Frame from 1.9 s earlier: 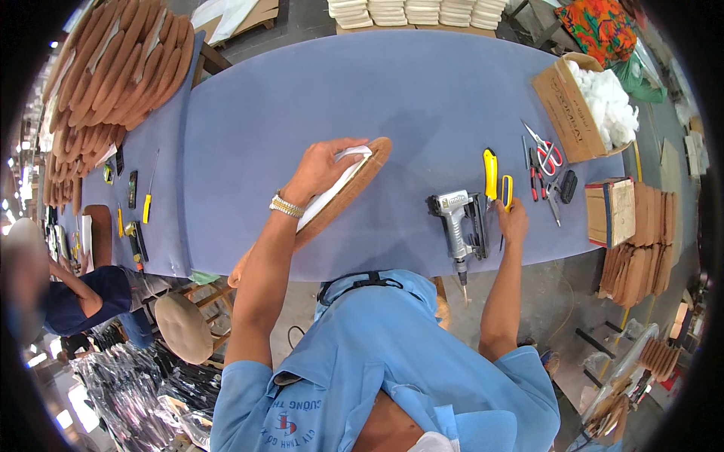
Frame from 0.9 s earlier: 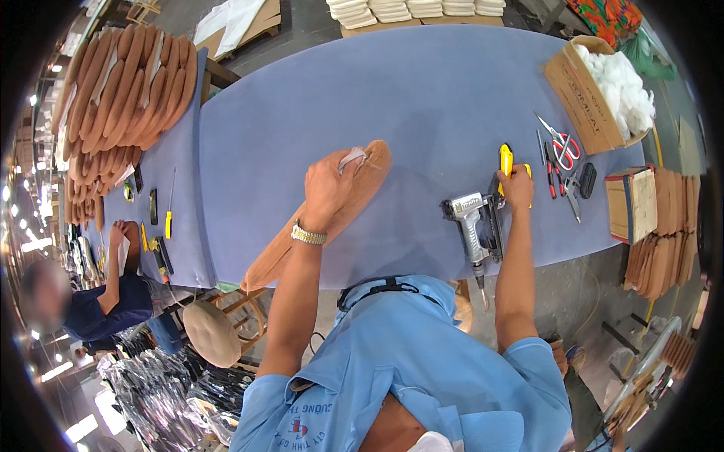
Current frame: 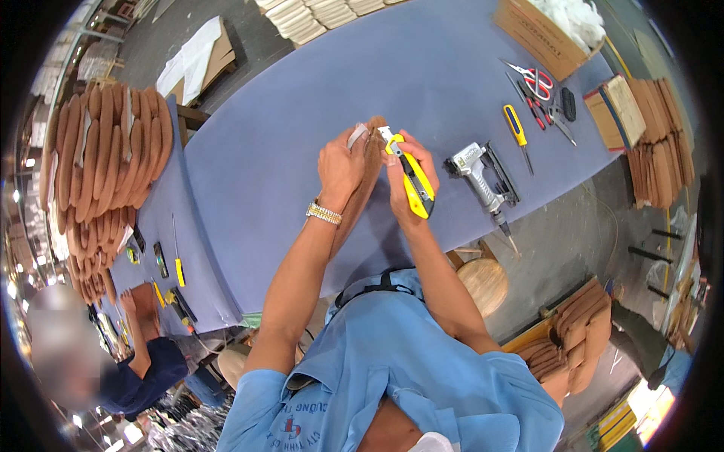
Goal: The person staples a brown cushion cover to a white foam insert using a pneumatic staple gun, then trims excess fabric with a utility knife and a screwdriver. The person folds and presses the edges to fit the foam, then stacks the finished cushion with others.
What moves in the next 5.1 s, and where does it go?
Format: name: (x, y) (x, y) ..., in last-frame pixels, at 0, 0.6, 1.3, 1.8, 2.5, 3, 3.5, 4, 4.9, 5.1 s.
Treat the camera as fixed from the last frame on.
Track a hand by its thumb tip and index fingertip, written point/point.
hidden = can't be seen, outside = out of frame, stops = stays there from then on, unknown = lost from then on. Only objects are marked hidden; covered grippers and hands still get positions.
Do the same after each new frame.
brown fabric cushion with white foam: (360, 198) (349, 203) (348, 205) (352, 210) (341, 215) (349, 207) (363, 208) (338, 237) (341, 230) (345, 230)
yellow utility knife: (412, 177) (384, 180) (381, 178) (384, 182) (383, 185) (451, 153) (397, 145) stops
left hand: (364, 132)/(362, 127) (366, 132)/(361, 129) (367, 135)/(363, 128) (370, 134)/(367, 129) (366, 134)/(370, 124) (373, 133)/(372, 129) (379, 129)/(378, 125) (382, 133)/(381, 130) (388, 137)/(384, 134) (393, 139)/(390, 135)
right hand: (391, 159)/(399, 145) (374, 158)/(380, 147) (373, 155)/(382, 147) (375, 159)/(384, 152) (375, 161)/(383, 151) (426, 141)/(434, 149) (411, 127)/(413, 112) (387, 128)/(385, 114) (389, 128)/(395, 125) (399, 129)/(401, 126)

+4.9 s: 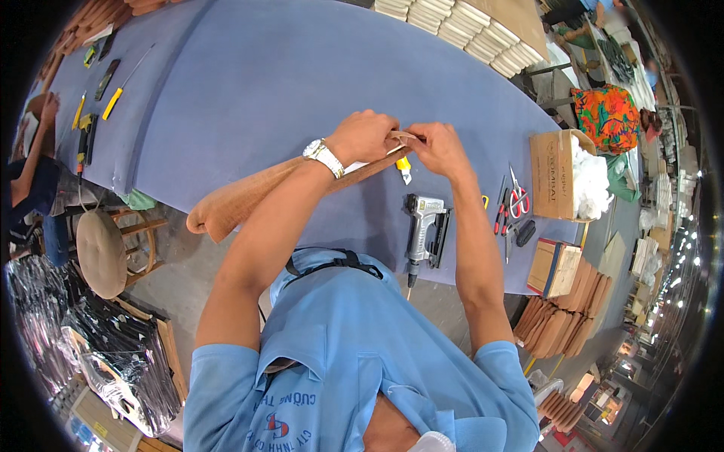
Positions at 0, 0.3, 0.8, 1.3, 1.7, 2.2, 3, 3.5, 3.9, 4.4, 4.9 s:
brown fabric cushion with white foam: (288, 179) (291, 182) (296, 187) (316, 180) (320, 172) (314, 200) (301, 208) (302, 183) (283, 209) (303, 201) (298, 195)
yellow utility knife: (403, 164) (403, 164) (403, 164) (403, 164) (403, 164) (410, 137) (438, 141) stops
silver pneumatic staple gun: (425, 229) (425, 229) (425, 229) (425, 229) (434, 220) (456, 215) stops
left hand: (394, 141)/(392, 136) (396, 146)/(394, 141) (394, 154)/(396, 151) (356, 170)/(371, 150) (329, 172)/(343, 143) (371, 220)/(389, 203) (212, 184)/(214, 188) (212, 151)/(223, 157) (195, 160)/(204, 165) (204, 176)/(215, 180) (194, 193)/(193, 179)
right hand: (403, 137)/(407, 138) (408, 143)/(410, 143) (410, 151)/(410, 148) (427, 170)/(429, 164) (415, 232)/(435, 221) (403, 153)/(415, 144) (386, 195)/(386, 195) (335, 294)/(340, 294) (317, 291)/(320, 283) (337, 283)/(339, 277) (368, 300)/(365, 290)

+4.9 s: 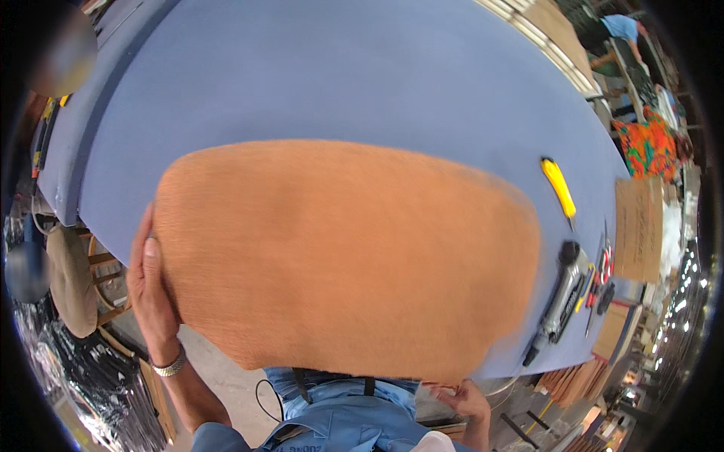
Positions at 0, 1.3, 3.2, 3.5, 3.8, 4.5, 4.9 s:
brown fabric cushion with white foam: (345, 260) (420, 282) (370, 279) (360, 281) (327, 323) (354, 290) (378, 369)
left hand: (150, 239)/(155, 208) (477, 281)/(488, 274) (508, 278)/(513, 266) (436, 293)/(435, 228) (190, 301)/(163, 256) (139, 238)/(158, 191) (238, 355)/(146, 283)
right hand: (423, 398)/(418, 383) (533, 260)/(535, 232) (502, 267)/(512, 255) (507, 284)/(530, 256) (373, 357)/(350, 356) (199, 303)/(224, 272) (223, 372)/(257, 312)

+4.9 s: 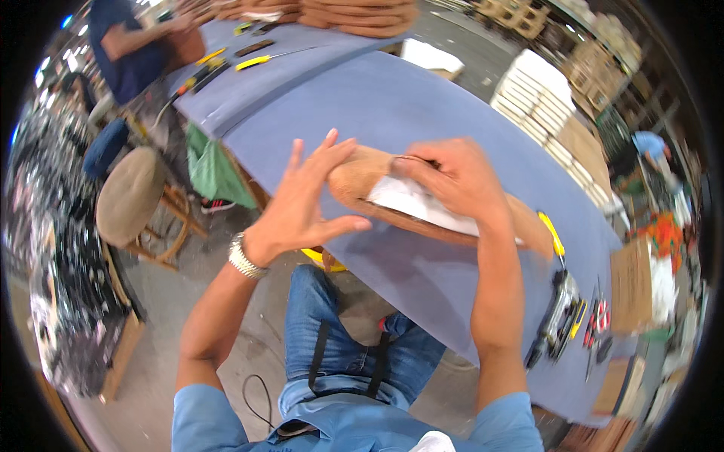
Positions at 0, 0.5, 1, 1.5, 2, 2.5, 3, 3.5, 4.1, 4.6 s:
brown fabric cushion with white foam: (441, 203) (455, 201) (453, 199) (451, 197) (450, 191) (452, 191) (449, 198) (446, 195) (449, 203) (442, 204)
yellow utility knife: (553, 236) (548, 239) (543, 242) (580, 216) (428, 241) (422, 240) (420, 245) (419, 239) (430, 254) (585, 310)
left hand: (359, 212)/(350, 148) (366, 242)/(388, 195) (385, 254)/(387, 191) (378, 249)/(376, 188) (380, 246)/(383, 184) (379, 251)/(385, 186) (379, 260)/(384, 191) (377, 258)/(383, 189) (387, 268)/(378, 188) (358, 192)/(373, 187)
right hand: (387, 170)/(396, 175) (533, 167)/(525, 156) (548, 221)/(553, 227) (563, 225)/(578, 194) (448, 259)/(425, 231) (442, 259)/(416, 232) (438, 263)/(413, 238) (442, 258)/(417, 234) (461, 264)/(443, 241) (584, 310)/(592, 301)

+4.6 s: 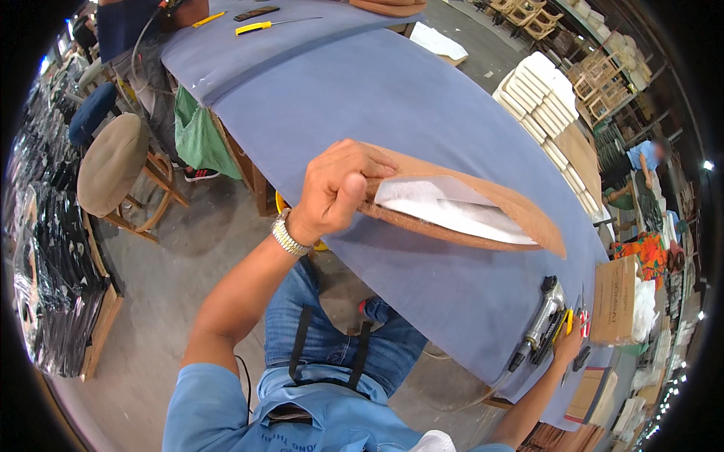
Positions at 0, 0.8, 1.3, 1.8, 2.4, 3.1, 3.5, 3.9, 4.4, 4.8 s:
brown fabric cushion with white foam: (458, 206) (441, 180) (440, 178) (438, 173) (443, 169) (460, 165) (430, 224) (430, 243) (447, 267) (461, 276)
left hand: (371, 180)/(385, 175) (336, 105)/(368, 139) (332, 115)/(364, 146) (340, 98)/(364, 137) (332, 106)/(360, 141) (326, 100)/(352, 129) (314, 194)/(321, 196) (320, 208)/(318, 189) (321, 193)/(308, 183) (314, 192)/(307, 175)
right hand: (567, 322)/(576, 315) (384, 149)/(376, 130) (366, 142)/(375, 138) (383, 141)/(368, 127) (365, 142)/(364, 132) (374, 126)/(384, 118) (334, 209)/(339, 197) (333, 202)/(337, 195) (333, 197)/(331, 183) (327, 192)/(332, 191)

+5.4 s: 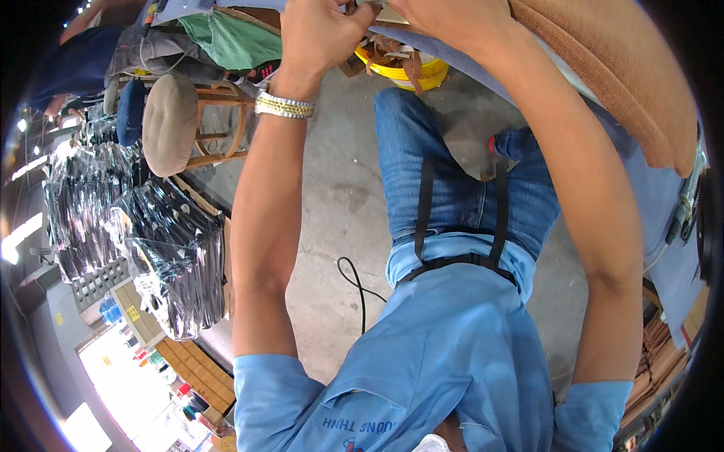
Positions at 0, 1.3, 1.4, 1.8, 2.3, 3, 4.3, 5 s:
brown fabric cushion with white foam: (600, 62) (567, 35) (569, 33) (563, 27) (551, 23) (537, 15) (519, 40) (572, 38)
left hand: outside (374, 3)/outside (374, 5)/outside (380, 7)/(357, 1) (379, 7)/outside (380, 17)/(366, 5) (317, 94)/(319, 72) outside
right hand: outside outside outside outside (393, 0)/outside (393, 4)/outside (657, 70)/(643, 48) unknown

